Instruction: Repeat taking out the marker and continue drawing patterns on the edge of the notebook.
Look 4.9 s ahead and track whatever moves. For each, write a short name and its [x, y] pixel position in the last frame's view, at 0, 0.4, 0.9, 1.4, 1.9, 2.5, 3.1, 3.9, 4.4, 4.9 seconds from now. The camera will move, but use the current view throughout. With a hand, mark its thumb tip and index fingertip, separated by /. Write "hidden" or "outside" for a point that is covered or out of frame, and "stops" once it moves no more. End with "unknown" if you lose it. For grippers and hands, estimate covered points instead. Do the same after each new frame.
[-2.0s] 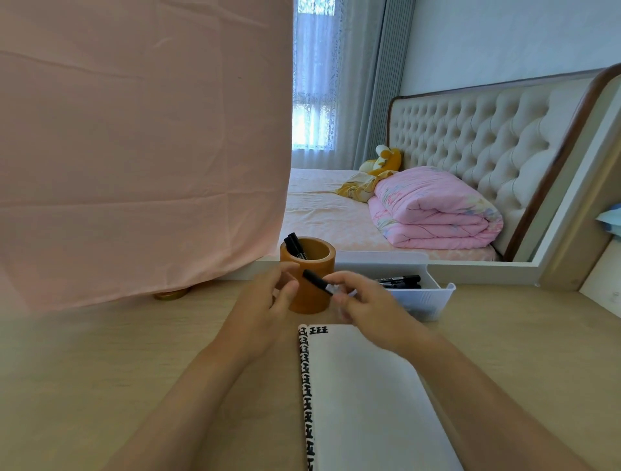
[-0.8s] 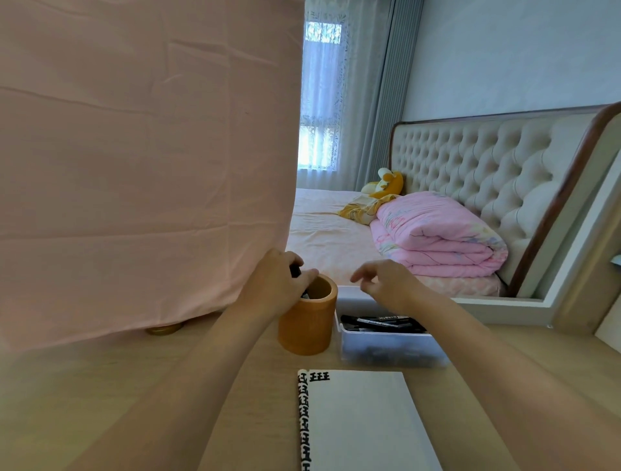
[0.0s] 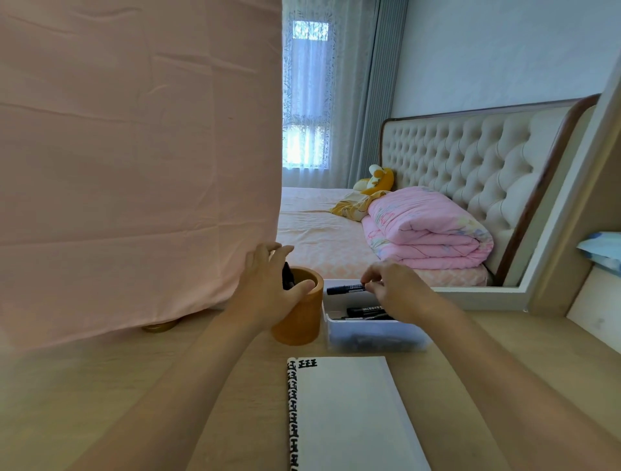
black marker: [351, 288] [338, 335] [316, 366] [313, 365] [338, 348] [347, 340] [357, 356] stops
black marker cap: [334, 290] [313, 331] [299, 361] [301, 361] [269, 357] hidden hidden hidden hidden hidden
left hand: [312, 278]/[292, 241] [320, 345]/[329, 319] [309, 363]/[319, 352] [299, 357]/[312, 362] [275, 356]/[281, 350] [307, 372]/[305, 343] [313, 375]/[307, 344] [312, 378]/[306, 349] stops
right hand: [367, 283]/[361, 283] [351, 329]/[338, 327] [320, 363]/[314, 356] [317, 359]/[311, 353] [336, 348]/[325, 346] [333, 355]/[319, 332] [332, 359]/[333, 362] [323, 357]/[328, 362] stops

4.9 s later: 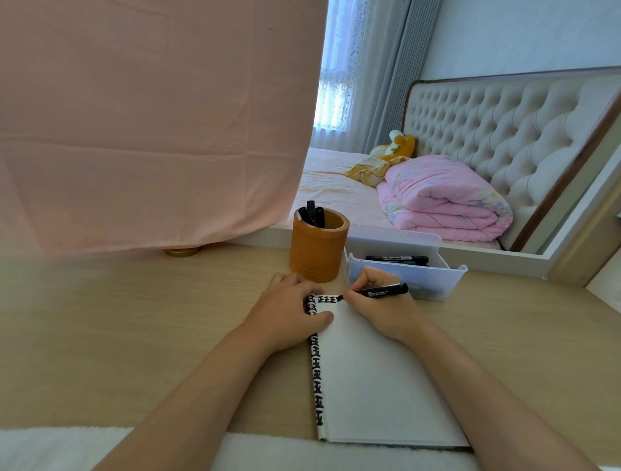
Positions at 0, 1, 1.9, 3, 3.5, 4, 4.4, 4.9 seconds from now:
black marker: [376, 291] [380, 278] [351, 279] [335, 291] [359, 214] [326, 207] stops
black marker: hidden hidden hidden hidden hidden hidden [391, 260] [372, 257]
black marker cap: hidden [296, 288] [303, 276] [312, 289] [366, 187] hidden hidden hidden
left hand: [332, 310]/[326, 285] [315, 286]/[321, 271] [307, 280]/[315, 271] [324, 287]/[333, 288] [331, 309]/[325, 282] stops
right hand: [346, 294]/[354, 298] [354, 282]/[344, 271] [347, 279]/[338, 269] [333, 290]/[323, 283] [356, 207]/[354, 203] [322, 218]/[325, 221] [380, 239]/[368, 242] [372, 256]/[367, 255]

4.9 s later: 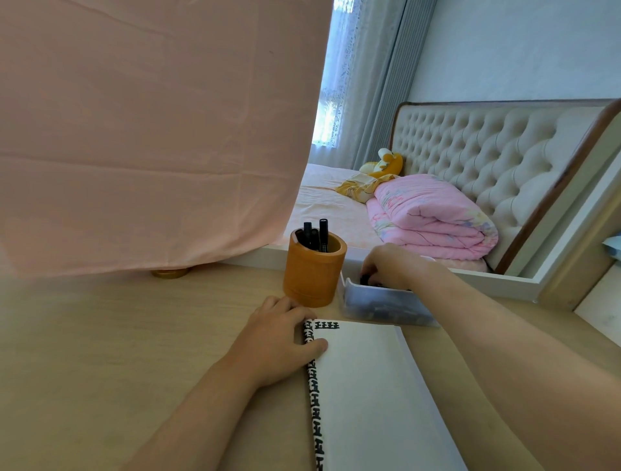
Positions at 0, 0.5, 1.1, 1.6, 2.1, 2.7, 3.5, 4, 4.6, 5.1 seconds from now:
black marker: [369, 281] [380, 268] [340, 313] [342, 323] [338, 321] [337, 320] [358, 312] [367, 292] [387, 308] [385, 319]
black marker cap: hidden hidden [306, 309] [323, 319] [319, 318] [322, 317] [312, 305] [288, 320] hidden hidden
left hand: [328, 334]/[323, 306] [326, 328]/[321, 303] [317, 312]/[322, 298] [330, 322]/[337, 310] [324, 316]/[336, 317] [324, 313]/[331, 314] [309, 301]/[310, 320] [298, 314]/[300, 303] [331, 339]/[327, 304] [334, 338]/[329, 305]
right hand: [368, 279]/[363, 278] [379, 263]/[386, 253] [358, 319]/[361, 314] [344, 319]/[336, 318] [339, 321]/[335, 316] [340, 316]/[331, 312] [352, 311]/[346, 306] [377, 291]/[354, 295] [365, 301]/[353, 298] [354, 323]/[360, 326]

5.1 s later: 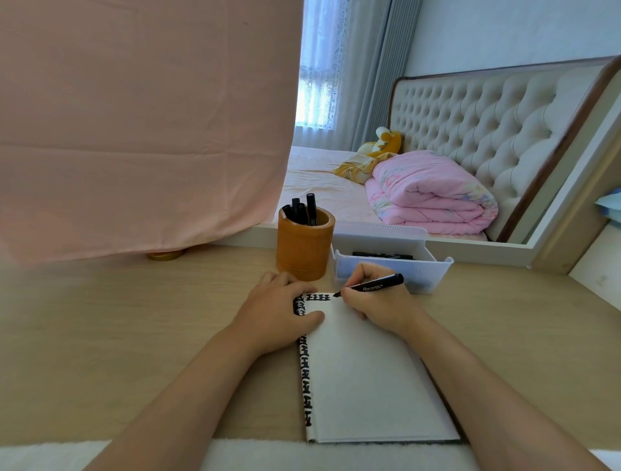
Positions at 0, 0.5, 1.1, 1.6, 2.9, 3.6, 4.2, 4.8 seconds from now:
black marker: [372, 286] [366, 289] [371, 288] [370, 291] [329, 278] [327, 280] [328, 284] [356, 210]
black marker cap: hidden hidden hidden hidden [277, 275] [302, 280] [306, 280] [359, 180]
left hand: [324, 307]/[319, 278] [324, 308]/[319, 280] [324, 308]/[319, 279] [324, 307]/[321, 279] [285, 278]/[290, 272] [308, 281]/[317, 277] [314, 280]/[324, 283] [291, 219]/[296, 203]
right hand: [343, 292]/[349, 294] [338, 293]/[346, 297] [340, 292]/[349, 296] [338, 296]/[348, 299] [335, 286]/[331, 269] [329, 281]/[321, 270] [326, 283]/[317, 286] [350, 203]/[348, 194]

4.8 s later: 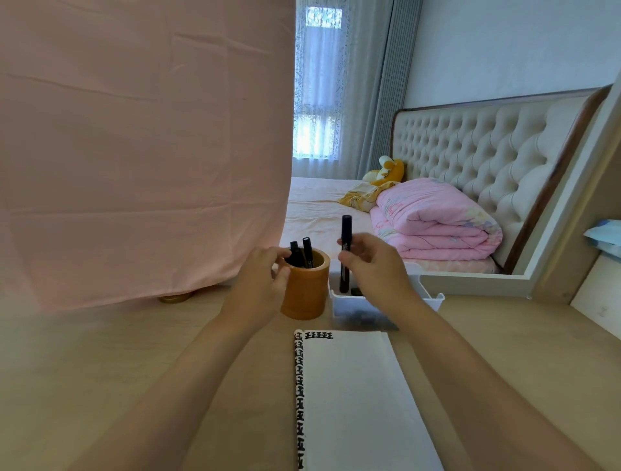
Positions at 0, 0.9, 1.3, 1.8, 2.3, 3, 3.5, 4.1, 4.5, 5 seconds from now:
black marker: [345, 254] [314, 253] hidden hidden hidden hidden hidden hidden hidden hidden
black marker: hidden hidden [379, 296] [360, 296] [365, 276] [338, 309] [326, 328] [349, 319] [345, 303] [375, 313]
black marker cap: hidden hidden hidden hidden hidden [330, 302] [311, 326] [278, 312] [285, 329] hidden
left hand: [287, 264]/[292, 250] [305, 245]/[311, 224] [311, 239]/[317, 243] [330, 262]/[321, 234] [352, 284]/[356, 261] [313, 308]/[318, 302] [320, 326]/[329, 326] [283, 312]/[292, 308] [288, 324]/[296, 315] [315, 346]/[318, 317]
right hand: [340, 249]/[338, 240] [312, 259]/[310, 252] [370, 274]/[358, 277] [375, 288]/[362, 292] [373, 277]/[361, 272] [337, 309]/[324, 301] [328, 327]/[320, 322] [350, 318]/[346, 328] [356, 309]/[339, 305] [349, 309]/[345, 312]

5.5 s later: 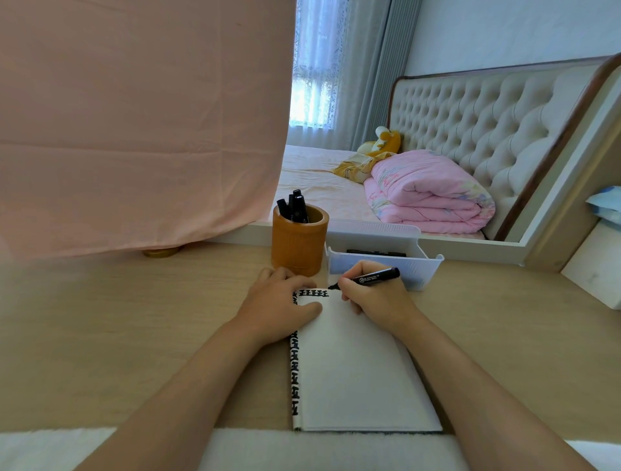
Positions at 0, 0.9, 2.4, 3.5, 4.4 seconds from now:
black marker: [368, 279] [363, 287] [373, 282] [335, 271] [327, 273]
black marker cap: hidden hidden hidden [285, 265] [309, 271]
left hand: [320, 298]/[318, 275] [321, 301]/[317, 280] [320, 298]/[317, 277] [283, 263]/[296, 258] [305, 265]/[310, 280]
right hand: [342, 282]/[341, 286] [338, 289]/[342, 293] [344, 282]/[346, 284] [328, 274]/[324, 265] [326, 276]/[320, 268]

